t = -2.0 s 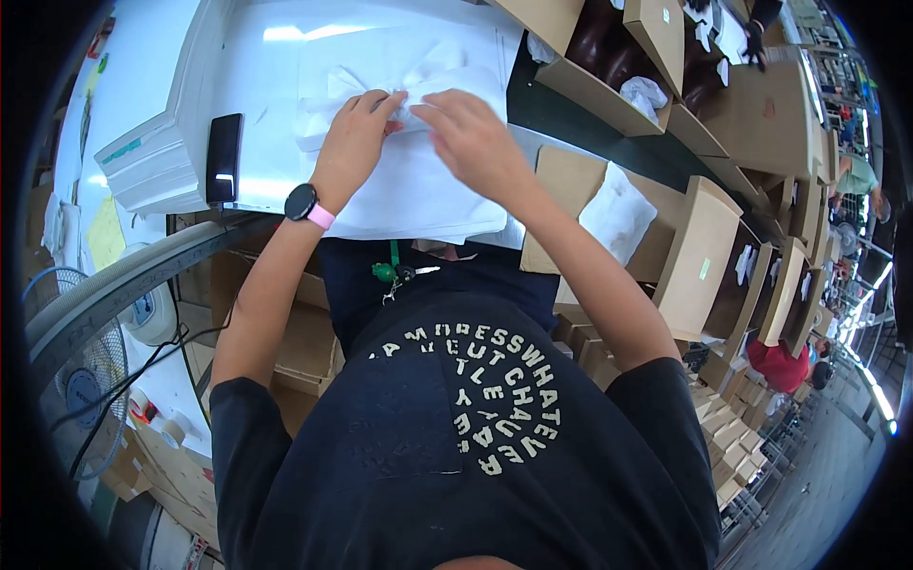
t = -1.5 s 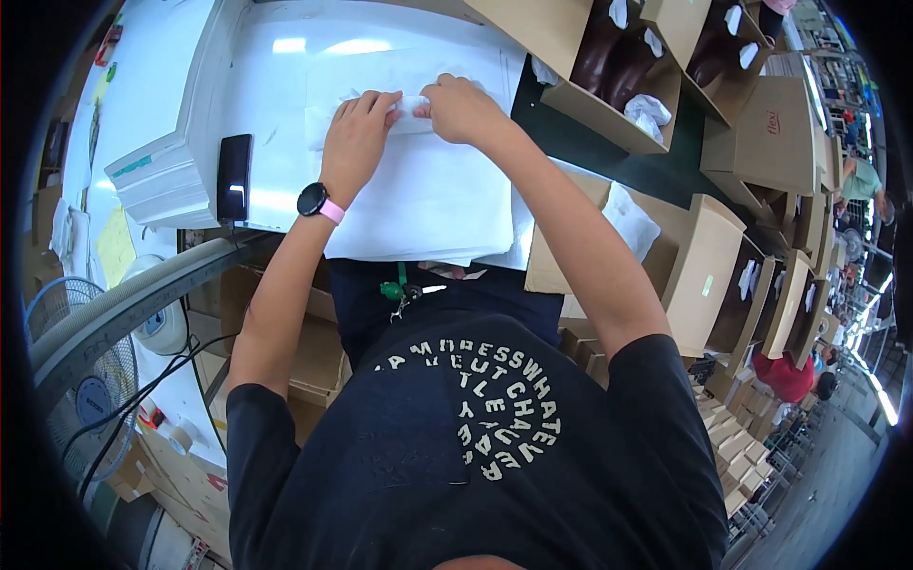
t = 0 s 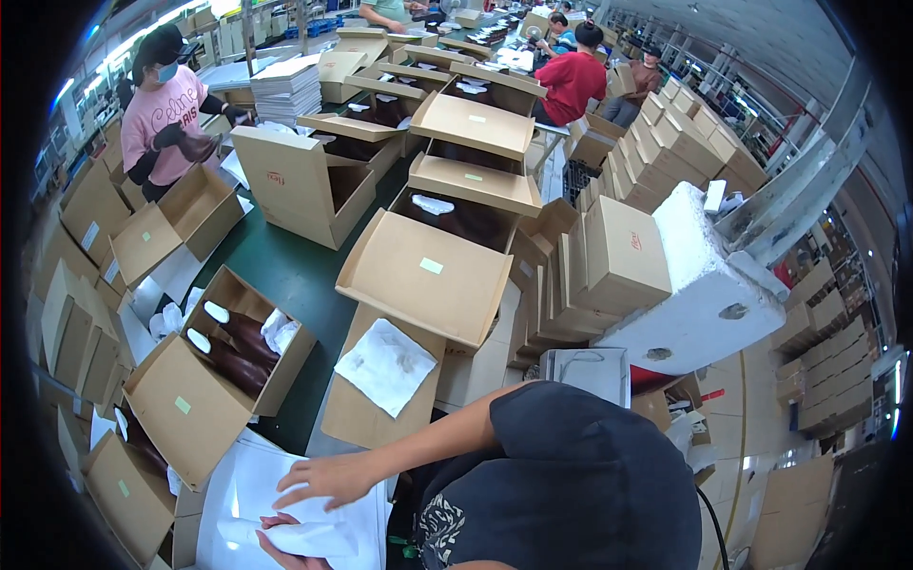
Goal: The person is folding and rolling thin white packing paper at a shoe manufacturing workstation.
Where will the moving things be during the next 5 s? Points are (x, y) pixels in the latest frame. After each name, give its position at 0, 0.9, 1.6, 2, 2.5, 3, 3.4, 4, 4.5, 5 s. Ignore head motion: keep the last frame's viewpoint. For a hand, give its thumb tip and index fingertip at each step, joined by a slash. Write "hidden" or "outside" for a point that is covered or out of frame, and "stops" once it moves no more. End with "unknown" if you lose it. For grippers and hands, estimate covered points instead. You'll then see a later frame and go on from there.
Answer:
white packing paper piece: (288, 537) (281, 535) (314, 512) (337, 522) (336, 514) (357, 525) (390, 542) (382, 533) (379, 513) (382, 520)
left hand: (280, 537)/(268, 521) (301, 536)/(289, 520) (339, 526)/(328, 507) (368, 535)/(337, 508) (365, 540)/(350, 510) (374, 536)/(379, 519) (368, 535)/(368, 516) (403, 531)/(360, 509) (396, 520)/(370, 516) (380, 516)/(368, 505)
right hand: (331, 515)/(283, 504) (329, 553)/(334, 552) (358, 548)/(293, 472) (320, 522)/(288, 490) (311, 514)/(291, 505) (324, 504)/(301, 512) (351, 523)/(315, 524) (399, 525)/(359, 529) (395, 509)/(362, 512) (389, 513)/(359, 516)

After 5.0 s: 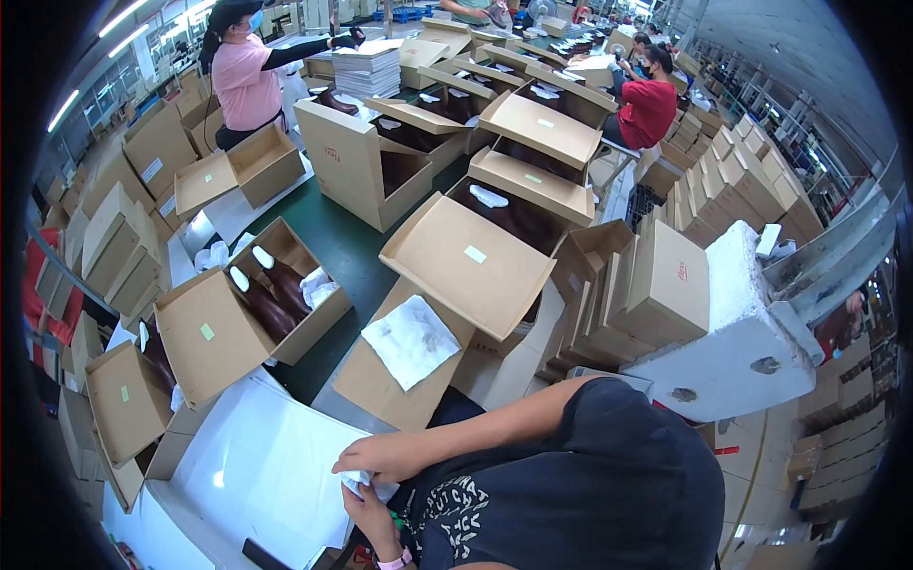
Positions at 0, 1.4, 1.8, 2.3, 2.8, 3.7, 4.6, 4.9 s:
white packing paper piece: (362, 483) (359, 487) (351, 482) (367, 474) (362, 461) (366, 467) (370, 475) (370, 476)
left hand: (361, 480)/(354, 467) (347, 475)/(338, 460) (342, 471)/(333, 455) (350, 460)/(345, 441) (380, 461)/(350, 440) (371, 464)/(352, 444) (350, 478)/(353, 448) (333, 475)/(354, 448)
right hand: (370, 477)/(340, 472) (369, 485)/(328, 471) (362, 482)/(314, 460) (380, 473)/(328, 455) (376, 456)/(342, 442) (379, 465)/(340, 450) stops

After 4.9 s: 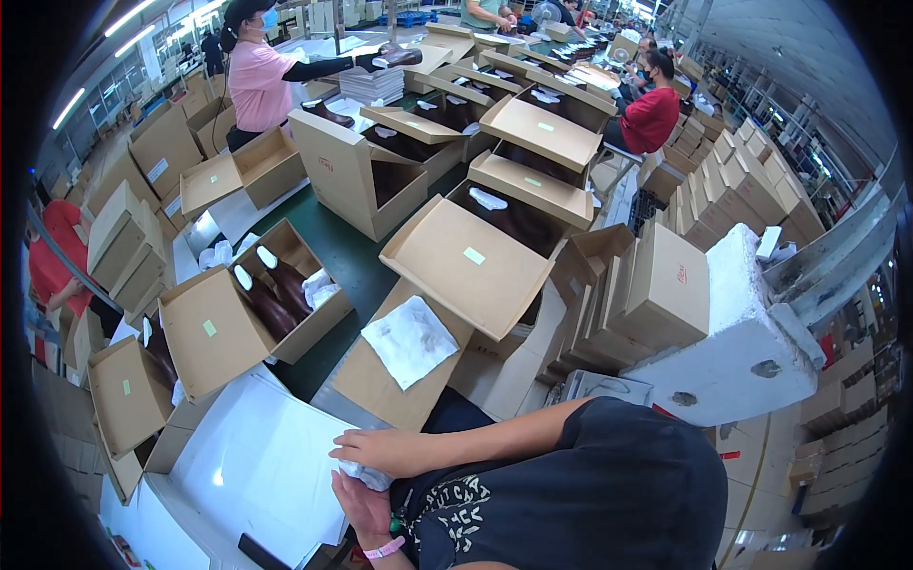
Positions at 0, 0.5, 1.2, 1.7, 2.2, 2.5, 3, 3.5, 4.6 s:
white packing paper piece: (365, 475) (363, 477) (348, 453) (353, 448) (361, 450) (356, 448) (355, 446) (364, 459) (364, 454)
left hand: (329, 472)/(350, 446) (340, 468)/(340, 448) (326, 467)/(323, 436) (346, 458)/(330, 431) (357, 459)/(340, 433) (354, 465)/(334, 433) (368, 458)/(331, 434) (381, 473)/(355, 445) (369, 466)/(342, 444)
right hand: (374, 469)/(334, 453) (369, 473)/(330, 454) (364, 464)/(335, 422) (377, 447)/(351, 418) (377, 449)/(353, 422) (382, 462)/(344, 413) (374, 459)/(352, 420) (388, 461)/(352, 438) (377, 459)/(347, 431)

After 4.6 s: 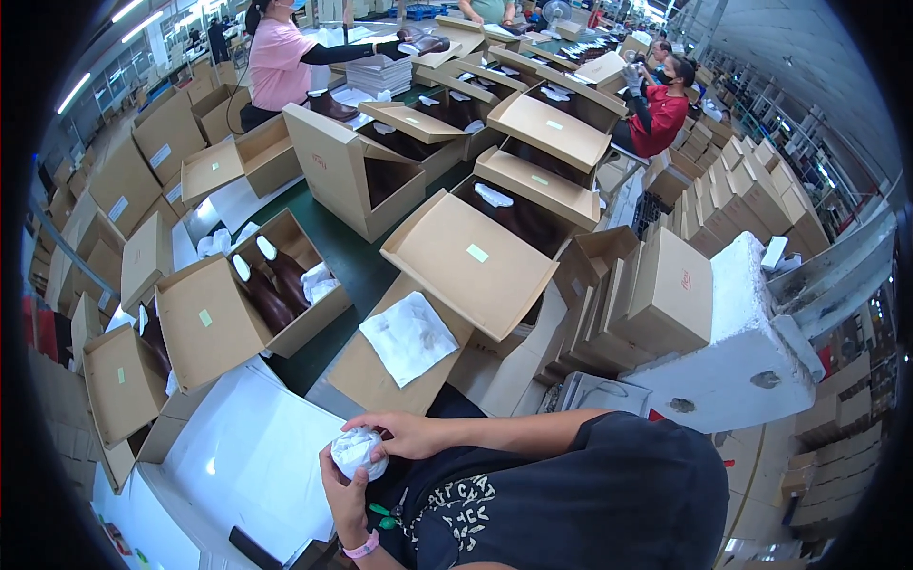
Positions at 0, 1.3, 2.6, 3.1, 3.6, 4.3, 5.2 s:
white packing paper piece: (358, 452) (357, 454) (347, 478) (366, 498) (370, 514) (374, 487) (366, 495)
left hand: (363, 465)/(336, 441) (359, 464)/(335, 445) (346, 488)/(328, 467) (367, 512)/(339, 489) (372, 522)/(354, 503) (368, 499)/(357, 484) (363, 506)/(353, 494)
right hand: (372, 457)/(341, 428) (369, 454)/(351, 432) (361, 486)/(338, 459) (384, 509)/(357, 485) (391, 530)/(361, 499) (388, 502)/(365, 471) (378, 509)/(354, 480)

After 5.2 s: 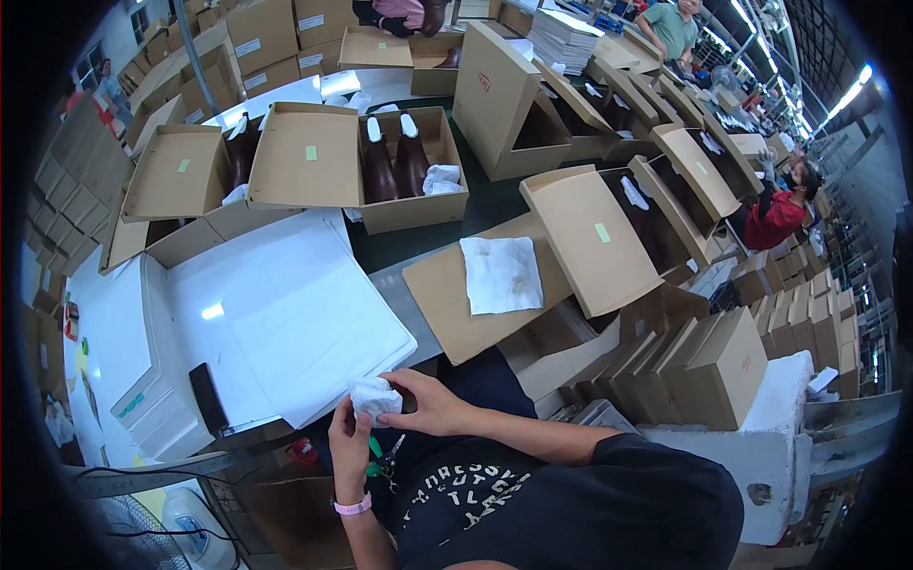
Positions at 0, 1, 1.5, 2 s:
left hand: (364, 411)/(357, 394) (367, 407)/(360, 393) (363, 403)/(356, 388) (359, 388)/(353, 377)
right hand: (382, 421)/(375, 378) (385, 419)/(379, 376) (383, 414)/(379, 374) (379, 402)/(377, 366)

